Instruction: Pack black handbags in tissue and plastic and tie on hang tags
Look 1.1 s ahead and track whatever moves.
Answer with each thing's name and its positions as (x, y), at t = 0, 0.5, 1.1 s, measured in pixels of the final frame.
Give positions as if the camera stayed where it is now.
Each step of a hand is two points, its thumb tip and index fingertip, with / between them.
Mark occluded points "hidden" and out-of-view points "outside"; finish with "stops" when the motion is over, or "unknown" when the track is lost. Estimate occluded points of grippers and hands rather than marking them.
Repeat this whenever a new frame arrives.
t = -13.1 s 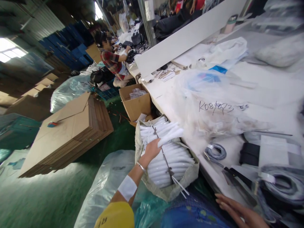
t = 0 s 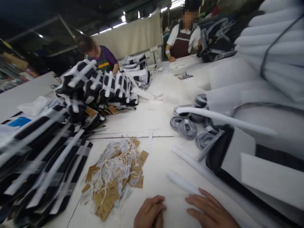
black handbag wrapped in tissue: (259, 174) (259, 174) (255, 164)
left hand: (156, 210)/(165, 209) outside/(195, 213) (237, 154)/(222, 142)

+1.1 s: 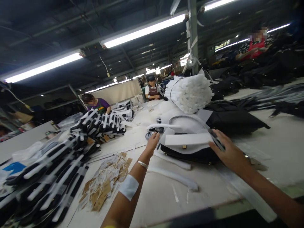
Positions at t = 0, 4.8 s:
black handbag wrapped in tissue: (186, 146) (140, 193)
folded white foam sheet: (188, 139) (164, 192)
right hand: (210, 143)/(211, 132) (174, 193)/(172, 170)

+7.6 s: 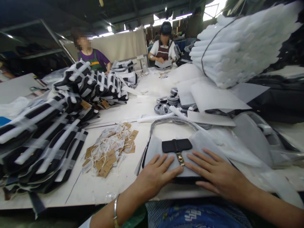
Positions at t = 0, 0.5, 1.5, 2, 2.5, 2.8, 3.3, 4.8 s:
black handbag wrapped in tissue: (180, 158) (180, 160) (175, 155) (174, 160) (172, 159) (176, 158) (181, 158) (175, 146)
folded white foam sheet: (210, 118) (210, 118) (210, 118) (210, 118) (210, 118) (203, 117) (192, 129) (197, 154)
left hand: (170, 178)/(181, 168) (174, 188)/(178, 160) (163, 171)/(177, 165) (168, 180)/(179, 173) (178, 187)/(184, 173) (178, 187)/(184, 174) (176, 185)/(185, 173) unknown
right hand: (197, 179)/(185, 165) (204, 184)/(186, 155) (193, 172)/(185, 157) (203, 174)/(186, 167) (201, 171)/(192, 160) (211, 122)/(206, 116) (217, 148)/(205, 134) (184, 164)/(175, 165)

